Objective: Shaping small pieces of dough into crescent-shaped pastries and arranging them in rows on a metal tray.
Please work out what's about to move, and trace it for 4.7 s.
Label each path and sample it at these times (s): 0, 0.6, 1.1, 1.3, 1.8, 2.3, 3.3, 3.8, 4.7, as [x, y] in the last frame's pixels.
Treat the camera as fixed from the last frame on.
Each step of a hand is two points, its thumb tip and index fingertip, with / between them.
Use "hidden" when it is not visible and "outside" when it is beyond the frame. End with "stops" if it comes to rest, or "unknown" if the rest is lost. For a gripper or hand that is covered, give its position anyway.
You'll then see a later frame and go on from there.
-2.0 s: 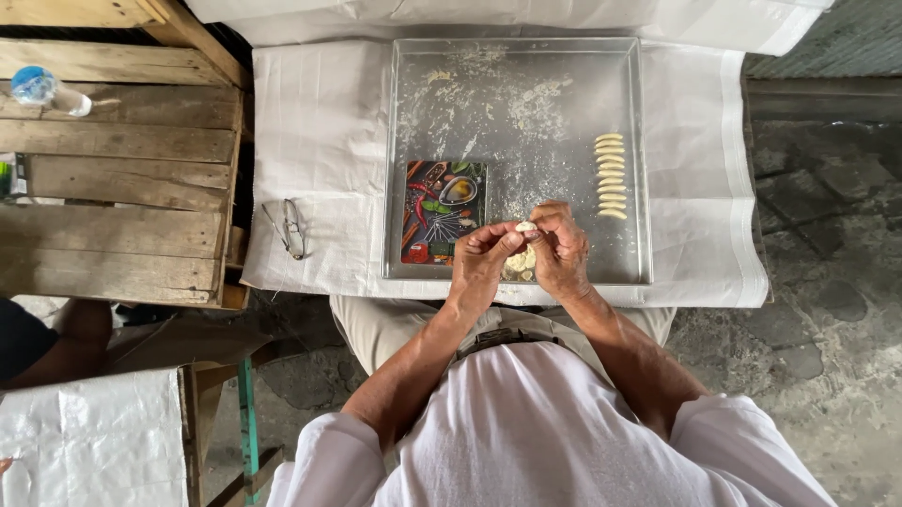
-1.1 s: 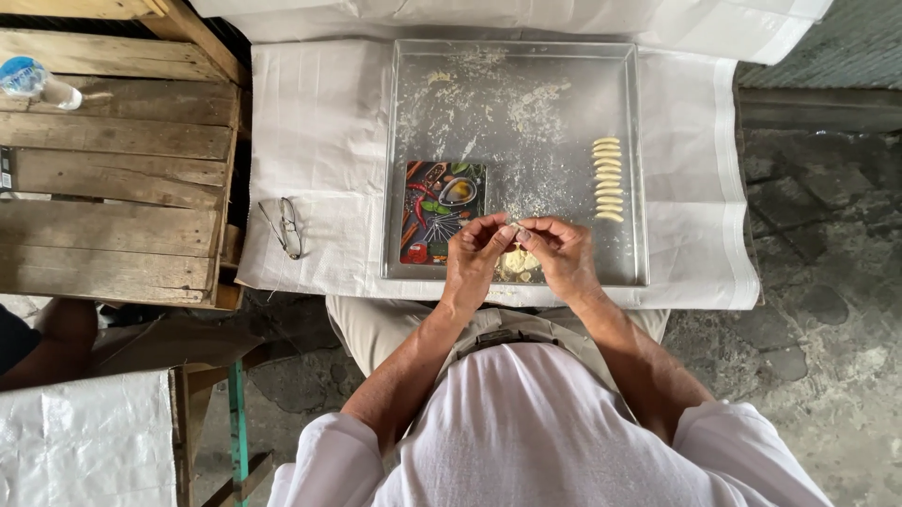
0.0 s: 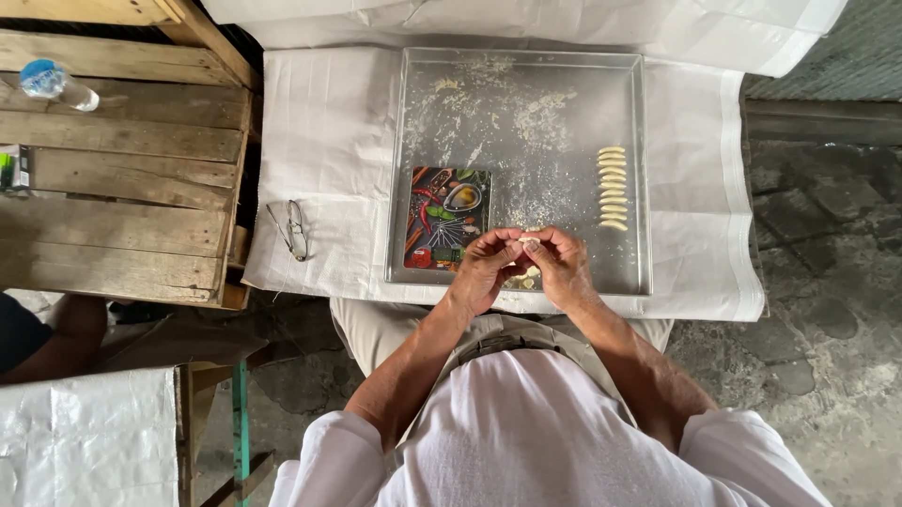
left hand: [524, 242]/[522, 233] [515, 247]/[518, 238] [528, 245]/[525, 225] [528, 248]/[529, 228] [518, 238]/[518, 235] [531, 249]/[528, 244] [513, 234]/[511, 228] [513, 229]/[524, 225] [532, 222]/[531, 230]
right hand: [523, 242]/[520, 236] [525, 245]/[517, 232] [525, 239]/[520, 238] [525, 240]/[523, 237] [526, 228]/[520, 236] [540, 242]/[538, 242] [513, 234]/[509, 245] [521, 235]/[521, 223] [530, 238]/[535, 219]

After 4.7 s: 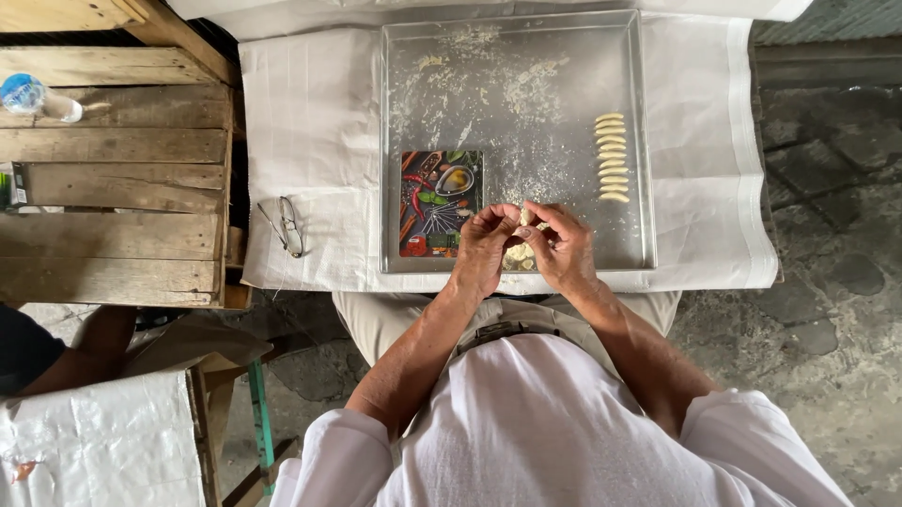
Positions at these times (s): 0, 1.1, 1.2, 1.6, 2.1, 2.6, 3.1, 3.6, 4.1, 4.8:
small pale dough piece: [526, 217] [513, 221] [518, 223] [523, 238] [530, 230] [522, 230] [518, 228] [520, 227] [521, 229] [532, 223]
left hand: [522, 207]/[522, 215] [509, 222]/[514, 203] [512, 227]/[519, 211] [514, 226]/[518, 240] [528, 231]/[531, 225] [516, 229]/[524, 227] [513, 221]/[516, 219] [516, 227]/[520, 219] [514, 229]/[522, 223] [521, 213]/[532, 225]
right hand: [521, 224]/[525, 203] [515, 225]/[515, 219] [524, 227]/[524, 232] [519, 245]/[532, 214] [528, 230]/[529, 228] [530, 232]/[524, 227] [521, 230]/[519, 217] [522, 228]/[522, 220] [528, 231]/[526, 223] [539, 225]/[540, 223]

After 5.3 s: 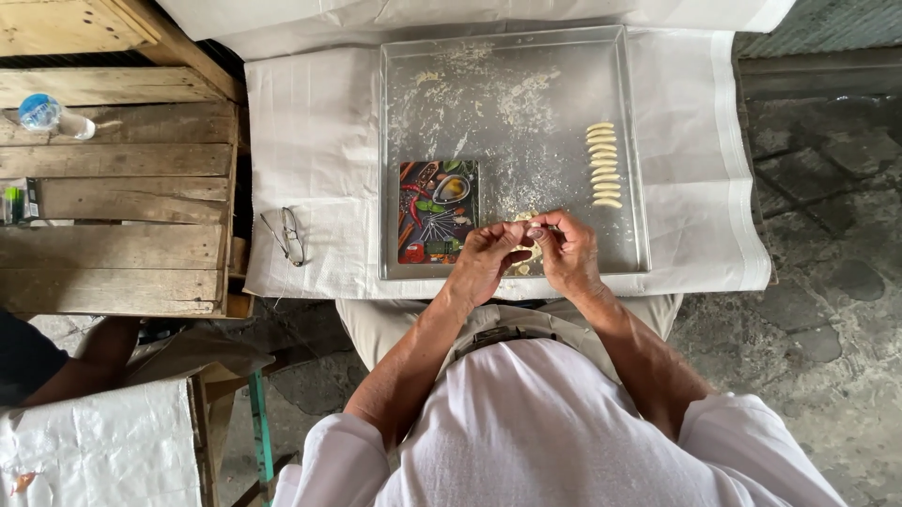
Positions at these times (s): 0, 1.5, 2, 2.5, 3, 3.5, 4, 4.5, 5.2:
small pale dough piece: [530, 227] [502, 222] [502, 222] [508, 232] [516, 230] [514, 224] [510, 226] stops
left hand: [523, 222]/[533, 233] [500, 226]/[507, 221] [499, 222]/[511, 220] [498, 225]/[509, 226] [513, 230]/[520, 229] [511, 222]/[519, 220] [504, 220]/[512, 210] [510, 229]/[513, 221] [505, 237]/[504, 223]
right hand: [533, 226]/[532, 222] [509, 212]/[509, 241] [508, 224]/[513, 213] [511, 234]/[517, 225] [521, 224]/[513, 225] [520, 223]/[522, 221] [517, 229]/[516, 225] [521, 232]/[520, 229] [526, 236]/[525, 229]

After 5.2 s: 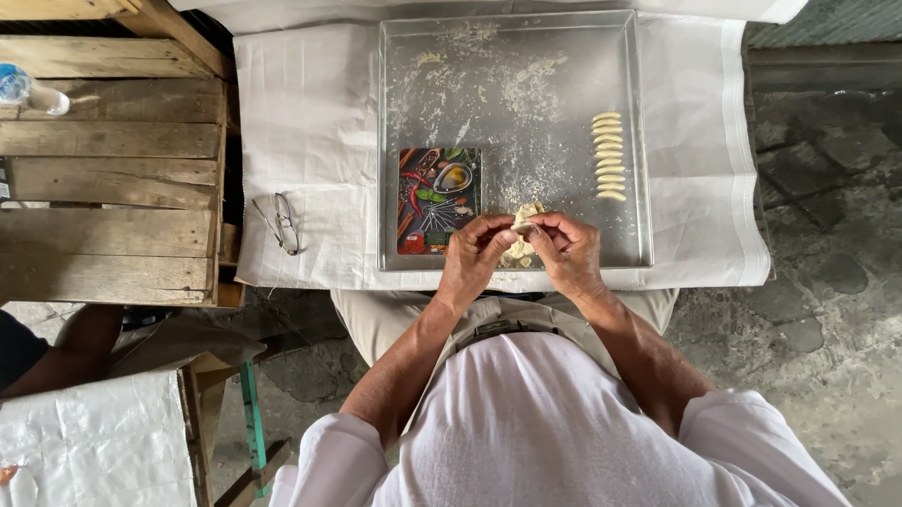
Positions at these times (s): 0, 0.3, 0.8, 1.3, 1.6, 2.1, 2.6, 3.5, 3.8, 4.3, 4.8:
left hand: [514, 232]/[513, 217] [506, 224]/[507, 218] [518, 234]/[517, 217] [525, 240]/[517, 215] [528, 239]/[527, 227] [528, 239]/[526, 225] [522, 238]/[521, 220] [534, 253]/[530, 229] [524, 237]/[528, 228] stops
right hand: [534, 231]/[533, 223] [515, 232]/[513, 218] [532, 226]/[527, 224] [533, 234]/[534, 223] [537, 230]/[531, 229] [537, 231]/[538, 222] [540, 225]/[539, 221] [541, 238]/[541, 231] [540, 235]/[535, 230] stops

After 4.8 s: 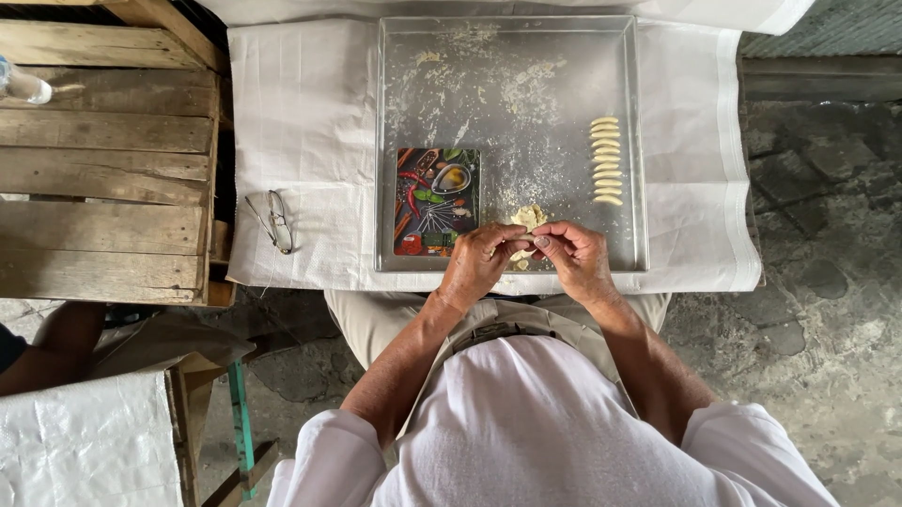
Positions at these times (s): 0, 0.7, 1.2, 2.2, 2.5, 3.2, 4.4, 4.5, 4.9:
left hand: [525, 240]/[528, 227] [544, 242]/[541, 223] [538, 242]/[541, 234] [521, 238]/[525, 228] [537, 249]/[536, 223] [531, 246]/[533, 231] [529, 245]/[531, 236] [529, 247]/[534, 230] [523, 243]/[527, 230]
right hand: [538, 235]/[535, 232] [550, 232]/[553, 222] [549, 239]/[549, 231] [551, 234]/[543, 224] [543, 241]/[541, 234] [537, 245]/[538, 237] stops

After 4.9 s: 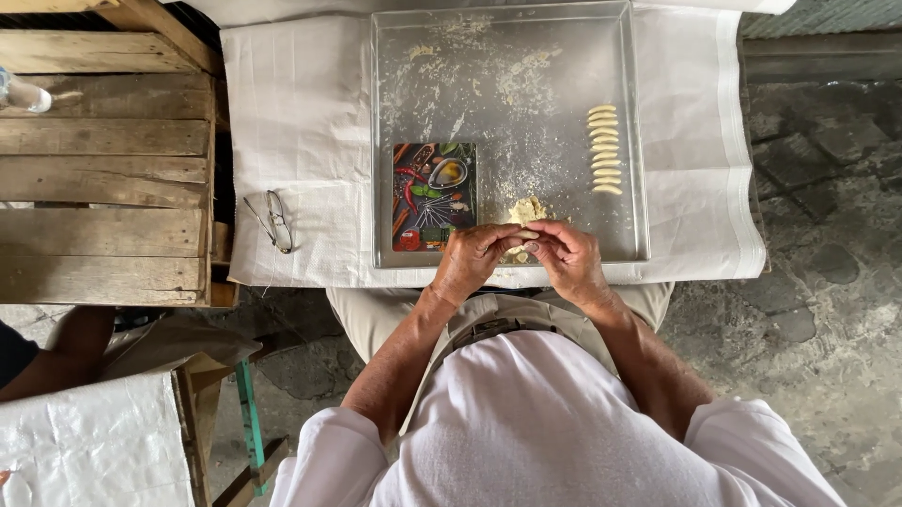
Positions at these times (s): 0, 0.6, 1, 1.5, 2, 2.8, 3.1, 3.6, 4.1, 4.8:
small pale dough piece: [524, 234] [525, 235] [524, 236] [540, 233] [549, 233] [612, 191] stops
left hand: [517, 234]/[521, 221] [517, 237]/[522, 226] [519, 242]/[524, 227] [525, 239]/[529, 226] [538, 236]/[539, 230] [509, 241]/[510, 229] [512, 244]/[513, 229] [506, 243]/[507, 231] [515, 235]/[517, 219] [524, 236]/[524, 228]
right hand: [529, 242]/[528, 227] [535, 240]/[531, 230] [538, 236]/[535, 229] [544, 234]/[545, 224] [552, 238]/[553, 237] [621, 197]/[623, 193] [617, 201]/[621, 192] [626, 199]/[627, 194] [543, 226]/[540, 224] [524, 228]/[524, 222]

